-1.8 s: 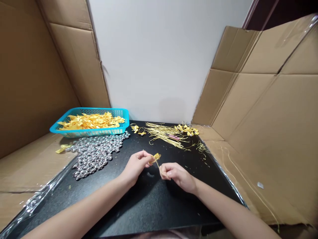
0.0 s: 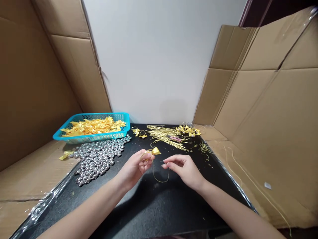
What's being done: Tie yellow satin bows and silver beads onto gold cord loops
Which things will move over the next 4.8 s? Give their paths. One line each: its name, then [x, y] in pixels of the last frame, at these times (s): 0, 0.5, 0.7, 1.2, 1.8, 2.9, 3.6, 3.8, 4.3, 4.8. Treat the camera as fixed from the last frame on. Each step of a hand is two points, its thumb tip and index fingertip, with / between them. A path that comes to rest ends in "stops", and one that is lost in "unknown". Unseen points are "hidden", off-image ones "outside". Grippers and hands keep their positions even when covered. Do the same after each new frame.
yellow satin bow: [155, 152] [161, 159] [162, 159] [162, 160] [162, 160] [163, 163] [163, 164] stops
gold cord: [161, 181] [165, 186] [165, 183] [165, 183] [165, 184] stops
left hand: [152, 155]/[145, 156] [158, 161]/[153, 162] [159, 162]/[153, 164] [160, 162]/[153, 164] [161, 166]/[158, 161] [161, 169]/[157, 165] [162, 168]/[158, 165] [162, 169]/[157, 166] stops
right hand: [165, 163]/[163, 163] [168, 165]/[167, 169] [168, 165]/[166, 169] [167, 166]/[167, 170] [169, 166]/[168, 170] [167, 167]/[167, 170] stops

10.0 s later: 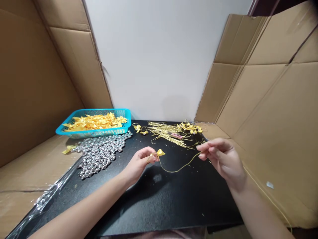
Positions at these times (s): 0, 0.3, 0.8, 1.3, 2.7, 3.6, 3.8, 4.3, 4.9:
yellow satin bow: [160, 153] [158, 152] [159, 153] [165, 158] [165, 161] [166, 161] [166, 161] [167, 163] [167, 164]
gold cord: [179, 170] [187, 174] [189, 172] [173, 171] [168, 175] [168, 178] [169, 180] [167, 181] [167, 180]
left hand: [158, 158]/[155, 158] [158, 156]/[160, 151] [159, 156]/[161, 151] [163, 160]/[159, 160] [163, 164]/[163, 164] [163, 166]/[160, 167] [163, 166]/[161, 168] stops
right hand: [211, 149]/[210, 145] [240, 160]/[240, 160] [229, 167]/[227, 166] [181, 150]/[179, 151] [173, 170]/[171, 175] [172, 169]/[171, 175] [171, 170]/[170, 174] [168, 170]/[171, 172] [168, 170]/[170, 173]

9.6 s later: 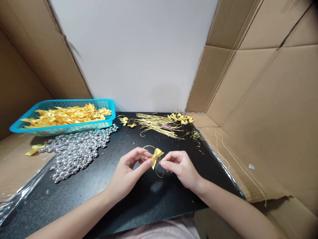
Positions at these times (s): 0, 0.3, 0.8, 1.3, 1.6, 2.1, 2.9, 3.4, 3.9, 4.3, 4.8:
right hand: [158, 164]/[161, 168] [159, 163]/[161, 167] [158, 163]/[160, 166] [155, 165]/[158, 166] [155, 165]/[158, 166] [157, 165]/[157, 169] [158, 165]/[157, 169] [157, 164]/[157, 169] [153, 168]/[155, 168] [153, 169]/[156, 169] [154, 166]/[155, 166]

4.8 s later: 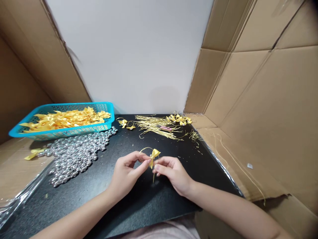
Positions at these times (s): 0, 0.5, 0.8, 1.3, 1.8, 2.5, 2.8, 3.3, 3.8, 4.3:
yellow satin bow: [154, 157] [155, 158] [155, 159] [154, 161] [150, 165] [148, 163] [152, 161] [148, 155] [141, 147] [139, 145]
gold cord: [154, 179] [157, 181] [157, 181] [158, 182] [157, 179] [155, 178] [157, 166] [157, 161] [155, 160] [157, 172]
left hand: [149, 161]/[149, 163] [152, 160]/[153, 160] [153, 161]/[153, 161] [154, 164]/[152, 163] [153, 165]/[151, 168] [151, 164]/[139, 156] [150, 163]/[139, 156] [144, 158]/[134, 154] [137, 151]/[127, 149] [136, 149]/[125, 148]
right hand: [153, 168]/[153, 168] [154, 166]/[154, 169] [155, 168]/[153, 170] [155, 166]/[155, 171] [154, 162]/[151, 160] [151, 162]/[151, 162] [162, 159]/[163, 161] [170, 162]/[172, 162] [174, 174]/[176, 174] [194, 200]/[191, 195]

